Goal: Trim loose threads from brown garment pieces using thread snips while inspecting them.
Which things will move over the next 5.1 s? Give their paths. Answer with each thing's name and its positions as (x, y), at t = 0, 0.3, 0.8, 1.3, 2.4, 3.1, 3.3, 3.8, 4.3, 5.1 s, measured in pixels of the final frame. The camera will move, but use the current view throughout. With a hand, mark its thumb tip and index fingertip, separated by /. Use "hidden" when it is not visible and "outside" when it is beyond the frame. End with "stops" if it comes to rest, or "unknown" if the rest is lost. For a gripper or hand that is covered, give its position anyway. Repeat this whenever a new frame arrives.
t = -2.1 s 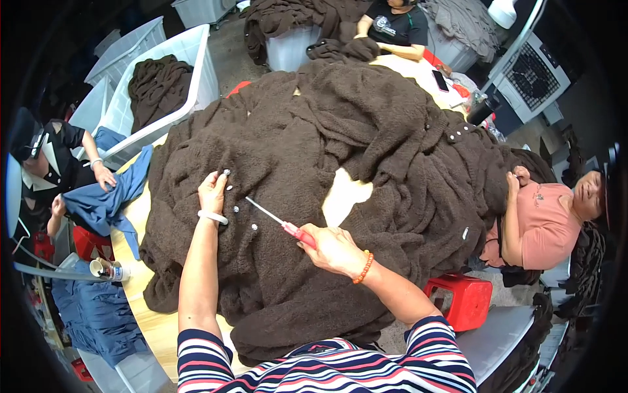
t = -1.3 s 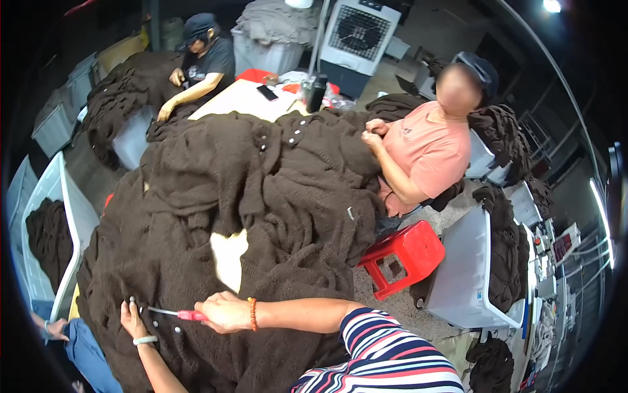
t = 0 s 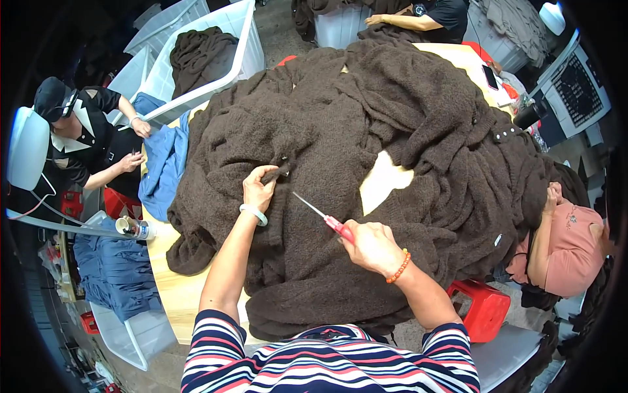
red-handled thread trimming tool: (333, 224) (340, 224) (350, 237) (293, 246) (365, 187) (349, 187) (359, 182) (359, 205) (329, 209) (346, 196)
brown buttoned knit cardigan: (270, 172) (277, 170) (279, 173) (276, 189) (258, 165) (292, 154) (294, 153) (286, 166) (290, 153) (290, 169)
left hand: (275, 177)/(276, 168) (286, 187)/(281, 171) (286, 227)/(278, 205) (204, 198)/(225, 144) (163, 149)/(164, 151) (297, 198)/(304, 177) (300, 191)/(304, 183) (255, 174)/(255, 181) (237, 161)/(239, 164) (276, 195)/(274, 174)
right hand: (341, 241)/(347, 236) (349, 241)/(356, 238) (362, 251)/(366, 247) (317, 254)/(319, 246) (403, 201)/(401, 194) (356, 204)/(364, 193) (366, 197)/(373, 191) (363, 221)/(369, 209) (333, 225)/(339, 215) (353, 213)/(354, 199)

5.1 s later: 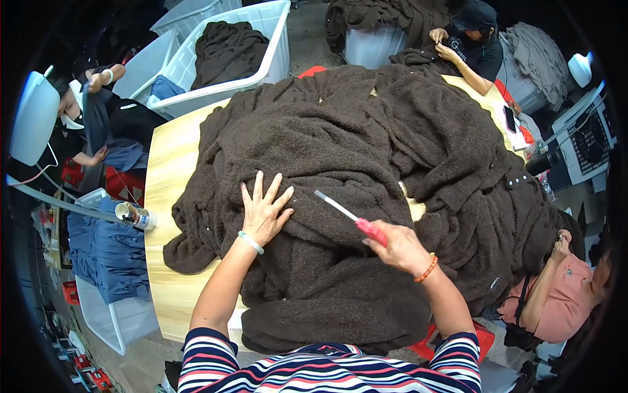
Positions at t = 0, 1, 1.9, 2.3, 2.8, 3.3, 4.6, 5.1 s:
red-handled thread trimming tool: (363, 225) (352, 243) (339, 235) (312, 227) (338, 247) (338, 258) (464, 310) (454, 302)
brown buttoned knit cardigan: (309, 187) (316, 192) (315, 186) (317, 187) (310, 190) (303, 186) (368, 213) (371, 210)
left hand: (290, 211)/(292, 189) (291, 221)/(306, 202) (277, 183)/(277, 177) (273, 178)/(271, 185) (295, 204)/(291, 200) (233, 155)/(228, 159) (305, 201)/(304, 182) (306, 202)/(303, 183)
right hand: (368, 243)/(370, 229) (364, 258)/(372, 253) (349, 251)/(357, 245) (324, 239)/(332, 233) (351, 260)/(359, 255) (353, 271)/(357, 262) (456, 326)/(466, 319) (451, 321)/(460, 313)

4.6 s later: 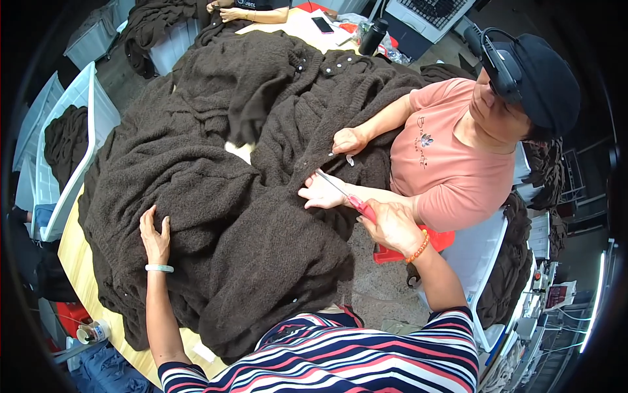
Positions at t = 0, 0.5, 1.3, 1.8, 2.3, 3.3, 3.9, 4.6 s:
red-handled thread trimming tool: (356, 202) (338, 203) (335, 233) (291, 228) (309, 251) (351, 299) (284, 220) (193, 195)
brown buttoned knit cardigan: (186, 192) (188, 187) (176, 196) (155, 208) (192, 263) (250, 276) stops
brown buttoned knit cardigan: hidden hidden hidden hidden (86, 264) (86, 264) (95, 218) (86, 223)
left hand: (165, 218)/(153, 205) (166, 219)/(154, 206) (121, 227)/(105, 223) (107, 220)/(103, 227) outside (196, 287)/(176, 284) (104, 223)/(101, 213) (108, 261)/(101, 249)
right hand: (361, 221)/(367, 208) (350, 221)/(355, 208) (343, 246)/(343, 234) (303, 240)/(298, 227) (269, 267)/(249, 255) (366, 304)/(345, 294) (295, 234)/(281, 221) (209, 199)/(209, 190)

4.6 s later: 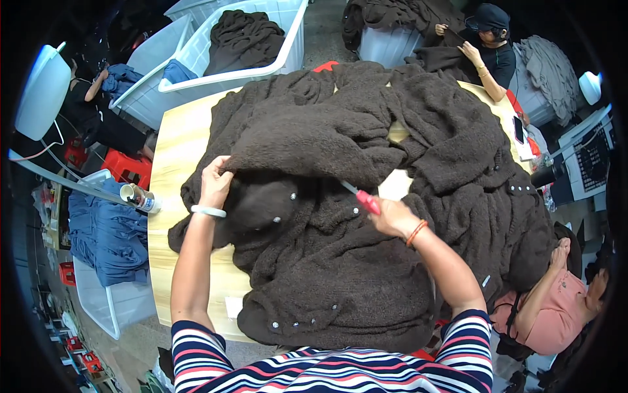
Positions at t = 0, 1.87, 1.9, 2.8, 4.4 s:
red-handled thread trimming tool: (364, 198) (386, 203) (385, 202) (410, 211) (371, 201)
brown buttoned knit cardigan: (289, 152) (264, 161) (257, 164) (286, 176) (255, 176)
left hand: (235, 174)/(238, 158) (216, 176)/(194, 174) (214, 182)/(200, 181) (280, 248)/(281, 230) (284, 223)/(280, 202)
right hand: (377, 215)/(379, 207) (391, 220)/(386, 199) (392, 220)/(387, 199) (414, 230)/(412, 208) (382, 217)/(380, 202)

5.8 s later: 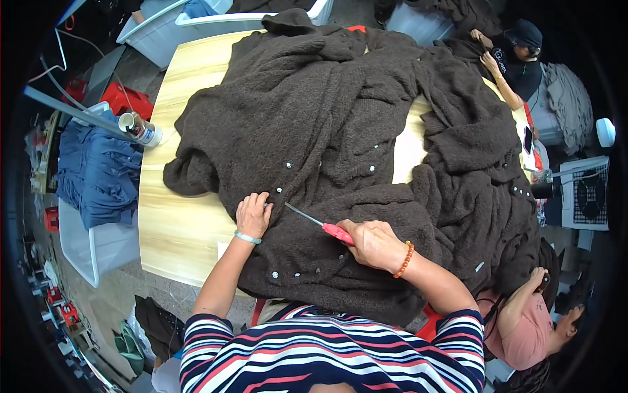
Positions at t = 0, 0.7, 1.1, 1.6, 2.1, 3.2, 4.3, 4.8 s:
red-handled thread trimming tool: (331, 229) (321, 237) (313, 239) (311, 239) (347, 208) (366, 184) (255, 138) (533, 195)
brown buttoned knit cardigan: (260, 133) (263, 134) (262, 132) (258, 136) (230, 102) (273, 123) outside hidden
left hand: (269, 206)/(267, 194) (255, 219)/(246, 208) (264, 215)/(257, 212) (258, 213)/(253, 212) (116, 131)/(114, 132) (339, 199)/(343, 185) unknown
right hand: (349, 243)/(346, 230) (339, 249)/(335, 236) (334, 248)/(336, 240) (335, 247)/(336, 241) (360, 223)/(361, 214) (355, 206)/(354, 164) (260, 158)/(260, 135) (523, 209)/(542, 192)

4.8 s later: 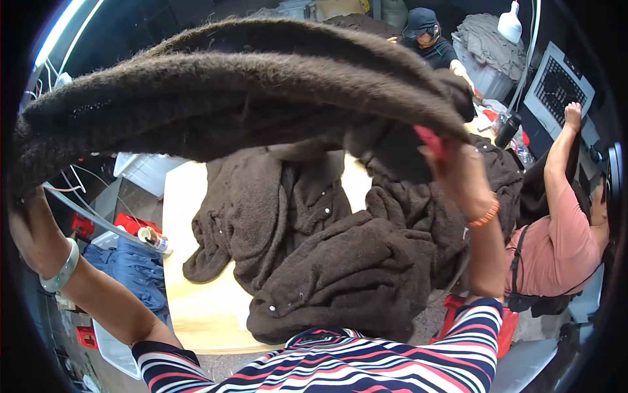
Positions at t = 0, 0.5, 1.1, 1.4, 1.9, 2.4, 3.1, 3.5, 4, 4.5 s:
red-handled thread trimming tool: (428, 138) (433, 296) (394, 238) (398, 241) (406, 285) (396, 298) (378, 295) (403, 270) (400, 272) (405, 272)
brown buttoned knit cardigan: (255, 93) (315, 243) (336, 256) (327, 255) (339, 266) (338, 265) (342, 269) (334, 269) (349, 263) (347, 262)
right hand: (427, 154)/(437, 128) (435, 291)/(437, 272) (398, 253)/(391, 231) (402, 255)/(398, 236) (407, 299)/(400, 281) (405, 307)/(399, 288) (398, 298)/(388, 285) (414, 283)/(404, 266) (415, 278)/(413, 265) (419, 279)/(416, 267)

